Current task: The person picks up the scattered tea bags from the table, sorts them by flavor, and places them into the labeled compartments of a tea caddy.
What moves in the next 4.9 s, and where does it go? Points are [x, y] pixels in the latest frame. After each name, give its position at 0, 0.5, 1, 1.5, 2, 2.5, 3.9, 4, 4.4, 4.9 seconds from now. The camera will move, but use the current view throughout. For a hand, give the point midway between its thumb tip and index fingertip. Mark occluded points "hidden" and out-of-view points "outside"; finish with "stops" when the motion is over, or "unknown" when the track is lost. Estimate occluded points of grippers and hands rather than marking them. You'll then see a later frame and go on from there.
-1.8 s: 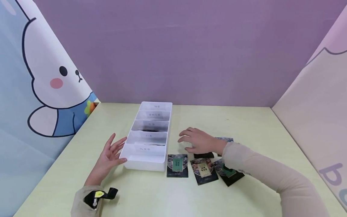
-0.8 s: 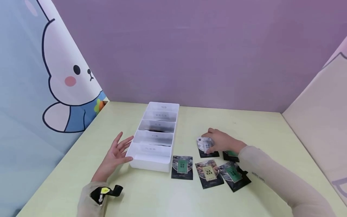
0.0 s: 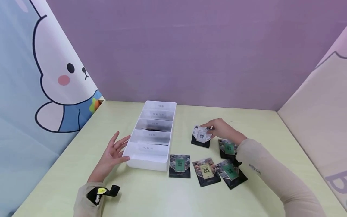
black tea bag with white label: [201, 136] [198, 131] [194, 127] [186, 124] [163, 124] [151, 131] [138, 144] [138, 144] [144, 144] [144, 144]
right hand: [203, 130] [201, 125] [198, 120] [190, 117] [168, 116] [153, 124] [142, 146] [142, 146] [144, 148] [159, 152]

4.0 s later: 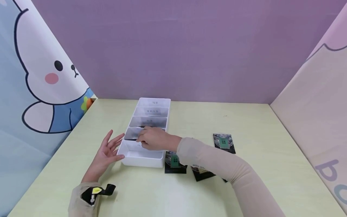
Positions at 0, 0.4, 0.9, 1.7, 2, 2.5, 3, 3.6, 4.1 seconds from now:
black tea bag with green label: [224, 143] [224, 143] [224, 143] [224, 143] [224, 143] [224, 143] [223, 139] [215, 129] [196, 114]
right hand: [138, 143] [140, 144] [155, 147] [194, 140] [208, 138] [219, 140] [217, 138] [212, 125] [198, 110]

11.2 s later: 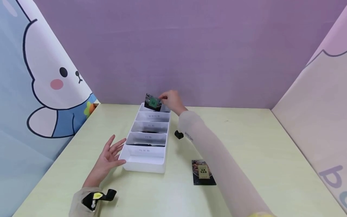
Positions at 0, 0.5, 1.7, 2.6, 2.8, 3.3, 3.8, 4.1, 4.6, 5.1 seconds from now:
black tea bag with green label: [153, 102] [152, 109] stops
black tea bag with yellow label: [204, 172] [204, 172] [204, 172] [204, 172] [204, 172] [203, 172] [199, 160] [198, 152] [196, 141] [193, 129]
right hand: [159, 99] [156, 108] [170, 118] [200, 163] [202, 167] [203, 168] [202, 149] [202, 142] [200, 132] [198, 122]

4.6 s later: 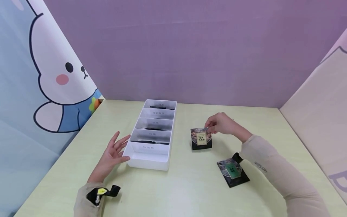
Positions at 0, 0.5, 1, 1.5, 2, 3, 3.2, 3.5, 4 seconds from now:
black tea bag with yellow label: [201, 139] [198, 127] [192, 119] [183, 116] [167, 125] [150, 157] [146, 159] stops
right hand: [206, 130] [204, 120] [200, 112] [190, 109] [175, 117] [156, 156] [155, 160] [151, 161] [159, 161]

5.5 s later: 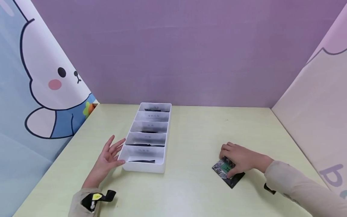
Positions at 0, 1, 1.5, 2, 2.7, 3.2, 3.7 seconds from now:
black tea bag with dark green label: [228, 171] [227, 166] [215, 147] [200, 138] [169, 138] [146, 146] [151, 153]
right hand: [222, 169] [222, 160] [218, 145] [204, 134] [176, 134] [157, 144] [156, 155]

